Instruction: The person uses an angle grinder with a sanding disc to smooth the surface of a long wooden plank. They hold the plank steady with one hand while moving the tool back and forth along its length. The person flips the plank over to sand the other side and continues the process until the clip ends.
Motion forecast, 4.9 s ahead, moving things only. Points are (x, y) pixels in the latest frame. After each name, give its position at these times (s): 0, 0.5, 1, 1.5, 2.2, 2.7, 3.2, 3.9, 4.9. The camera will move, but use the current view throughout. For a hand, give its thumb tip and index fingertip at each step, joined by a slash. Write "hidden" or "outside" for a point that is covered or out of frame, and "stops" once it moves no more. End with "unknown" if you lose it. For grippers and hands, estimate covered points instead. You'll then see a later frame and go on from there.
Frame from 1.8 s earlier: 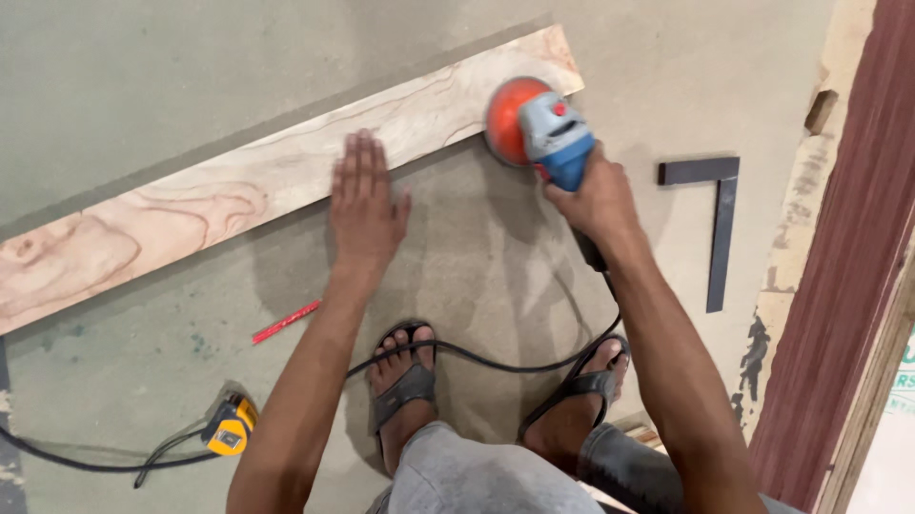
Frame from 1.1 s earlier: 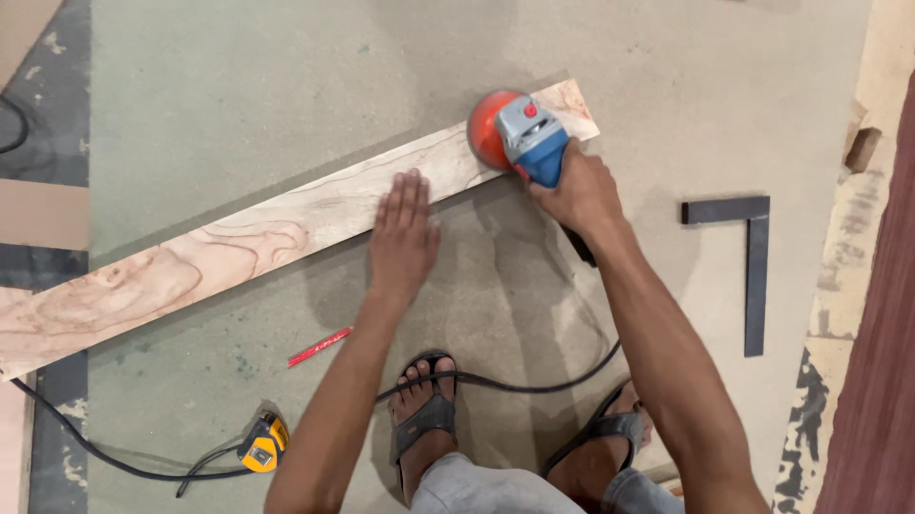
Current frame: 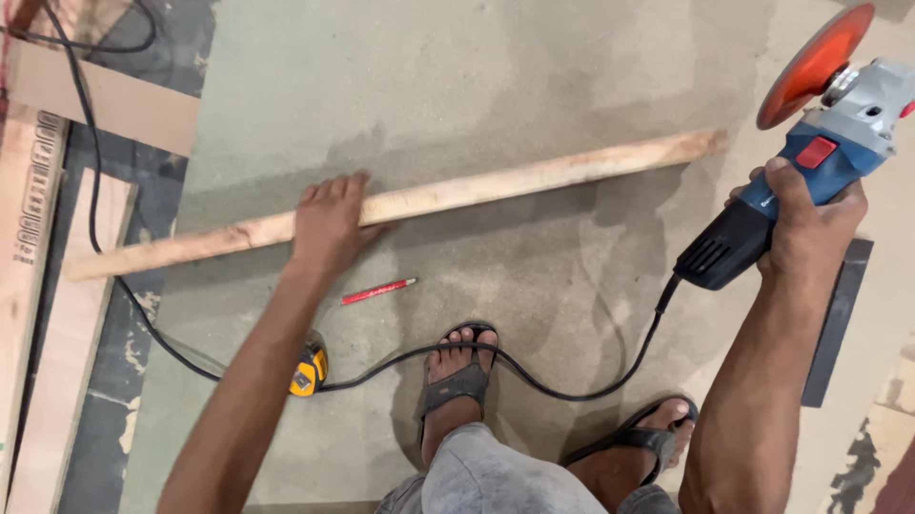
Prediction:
blue angle grinder with orange sanding disc: (815, 160) (801, 162) (696, 166) (543, 190) (463, 198) (659, 186) (501, 195) (588, 199) (630, 169)
long pale wooden plank: (397, 204) (580, 166) (744, 120) (678, 121) (654, 123) (679, 124) (654, 129) (665, 123) (590, 137)
left hand: (392, 223)/(365, 180) (569, 168)/(572, 149) (433, 198)/(416, 175) (391, 202)/(375, 170) (387, 201)/(373, 170) (380, 206)/(366, 175) (387, 201)/(370, 170) (376, 198)/(361, 161) (425, 181)/(403, 151)
right hand: (775, 170)/(798, 144) (761, 181)/(789, 157) (663, 194)/(699, 162) (528, 233)/(575, 188) (464, 239)/(498, 198) (626, 221)/(680, 189) (497, 237)/(532, 186) (568, 241)/(617, 191) (604, 210)/(654, 174)

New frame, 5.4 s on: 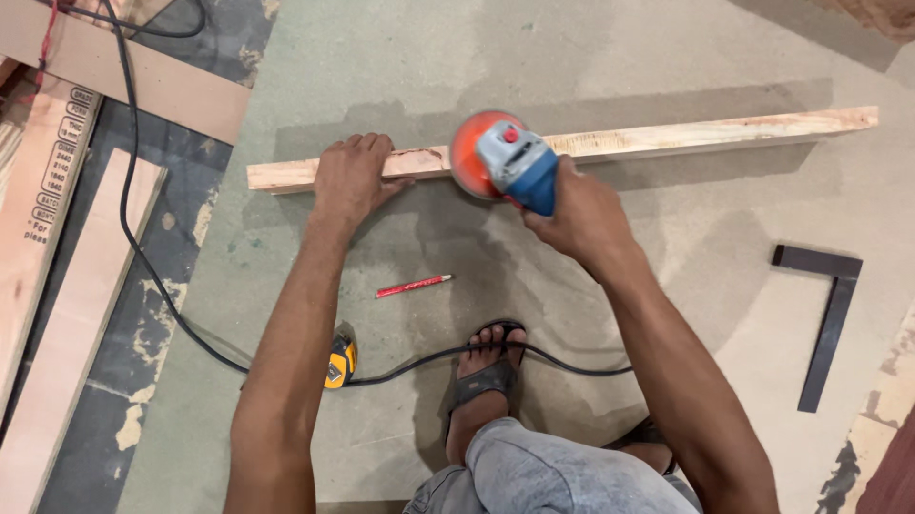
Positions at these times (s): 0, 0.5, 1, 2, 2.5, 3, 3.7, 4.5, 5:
blue angle grinder with orange sanding disc: (526, 174) (570, 188) (695, 195) (663, 194) (662, 190) (705, 201) (693, 210) (873, 224) (821, 203)
long pale wooden plank: (565, 147) (546, 154) (545, 152) (433, 162) (436, 165) (432, 171) (447, 170) (432, 171) (592, 148)
left hand: (408, 184)/(384, 157) (399, 188)/(374, 161) (395, 188)/(367, 163) (401, 181)/(372, 156) (456, 187)/(439, 155) (527, 186)/(515, 155) (564, 185)/(550, 156) (418, 190)/(416, 163) (542, 190)/(559, 148)
right hand: (526, 217)/(560, 182) (566, 234)/(599, 193) (670, 230)/(721, 198) (640, 232)/(689, 203) (639, 228)/(674, 195) (680, 236)/(725, 217) (674, 248)/(713, 223) (833, 232)/(846, 218) (782, 218)/(795, 203)

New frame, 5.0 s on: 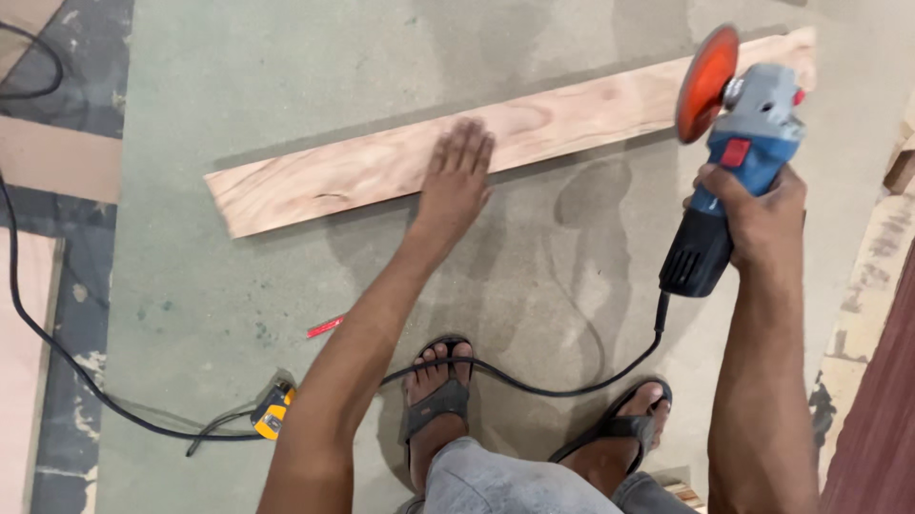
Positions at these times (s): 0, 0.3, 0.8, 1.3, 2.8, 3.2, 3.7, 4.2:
blue angle grinder with orange sanding disc: (741, 154) (628, 157) (423, 164) (416, 163) (625, 226) (592, 300) stops
long pale wooden plank: (518, 133) (558, 127) (539, 120) (533, 121) (546, 117) (537, 100) (533, 93) (532, 121)
left hand: (478, 185)/(483, 140) (442, 196)/(430, 147) (313, 219)/(268, 181) (311, 214)/(279, 178) (464, 175)/(447, 98) (447, 137)/(444, 72) (421, 82)/(424, 53) (411, 110)/(423, 75)
right hand: (708, 176)/(722, 156) (614, 187)/(648, 165) (446, 204)/(486, 162) (440, 202)/(473, 158) (591, 232)/(670, 212) (566, 131)/(583, 40) (575, 129)/(594, 87) (583, 164)/(592, 137)

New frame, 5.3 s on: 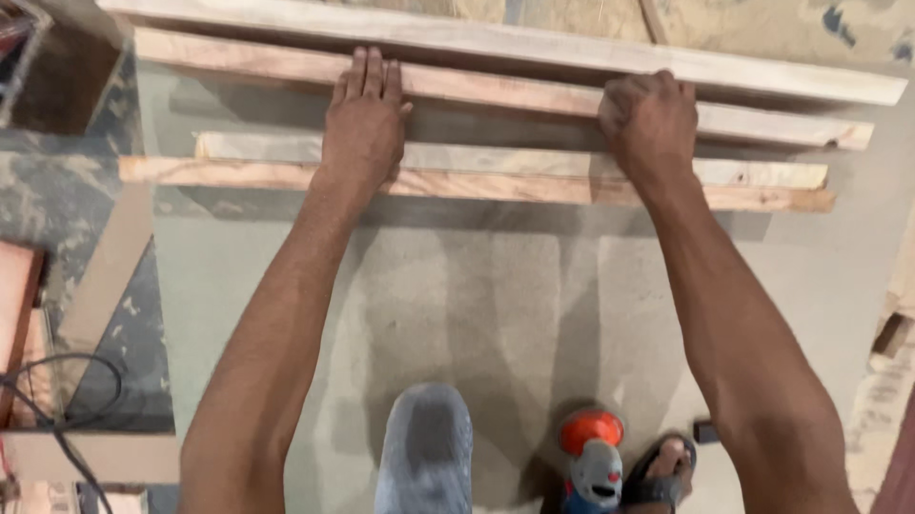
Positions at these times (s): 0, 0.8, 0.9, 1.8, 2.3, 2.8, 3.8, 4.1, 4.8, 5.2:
blue angle grinder with orange sanding disc: (592, 478) (592, 478) (592, 478) (592, 478) (645, 391) (549, 338) (375, 363) (311, 384) (354, 381) (324, 406)
wooden plank with reddish grain and knots: (479, 186) (469, 209) (466, 237) (445, 283) (448, 287) (524, 257) stops
left hand: (407, 102)/(391, 59) (437, 262)/(413, 198) (440, 278)/(415, 206) (424, 325)/(384, 286) (379, 361)/(326, 305) (421, 362)/(368, 317) (307, 445)/(284, 414) stops
right hand: (607, 115)/(610, 98) (563, 272)/(595, 214) (547, 276)/(581, 210) (614, 331)/(666, 315) (628, 395)/(634, 369) (581, 309)/(563, 296) (413, 371)/(429, 327) (357, 389)/(369, 345) (396, 396)/(413, 349) (370, 416)/(384, 371)

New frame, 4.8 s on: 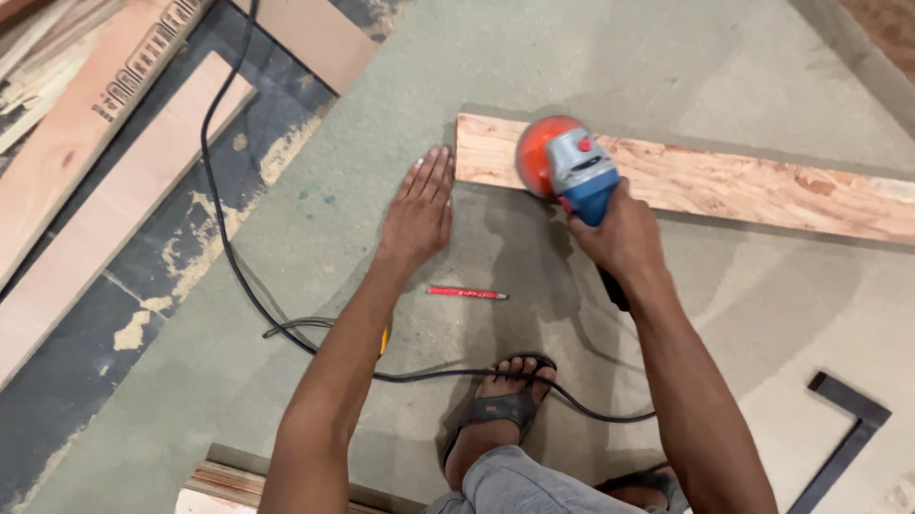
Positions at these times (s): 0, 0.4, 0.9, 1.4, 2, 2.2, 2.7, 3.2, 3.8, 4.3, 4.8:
blue angle grinder with orange sanding disc: (588, 187) (532, 186) (512, 187) (556, 162) (761, 230) (782, 232) (547, 156) (680, 185) (854, 228) (653, 205) (570, 185)
right hand: (571, 223)/(614, 196) (537, 221)/(574, 193) (527, 225)/(567, 197) (537, 205)/(575, 177) (701, 241)/(746, 234) (714, 234)/(754, 224) (527, 188)/(566, 154) (621, 220)/(666, 196) (777, 241)/(812, 243) (610, 229)/(651, 205) (533, 225)/(568, 198)

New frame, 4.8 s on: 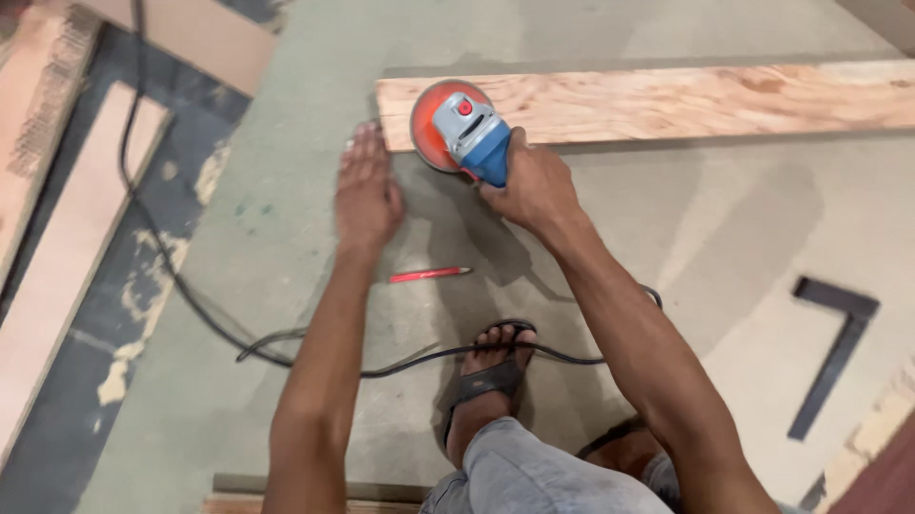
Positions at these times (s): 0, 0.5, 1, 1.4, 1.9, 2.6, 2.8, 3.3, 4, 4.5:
blue angle grinder with orange sanding disc: (479, 146) (721, 173) (669, 165) (574, 153) (745, 167) (666, 151) (583, 134) (621, 130) (812, 149) (575, 138)
wooden plank with reddish grain and knots: (686, 103) (686, 103) (701, 99) (693, 99) (695, 105) (616, 121) (606, 120) (587, 123) (589, 125) (604, 115)
left hand: (388, 178)/(379, 129) (378, 175)/(371, 133) (477, 169)/(473, 112) (466, 176)/(471, 119) (465, 177)/(471, 122) (383, 183)/(376, 137) (377, 187)/(367, 133) (482, 180)/(472, 130) (511, 171)/(521, 129) (424, 173)/(417, 120)
right hand: (487, 187)/(517, 150) (692, 202)/(740, 181) (646, 194)/(691, 175) (572, 195)/(611, 161) (714, 196)/(764, 177) (643, 181)/(685, 153) (568, 181)/(608, 142) (605, 168)/(648, 138) (774, 164)/(806, 163) (569, 181)/(604, 145)

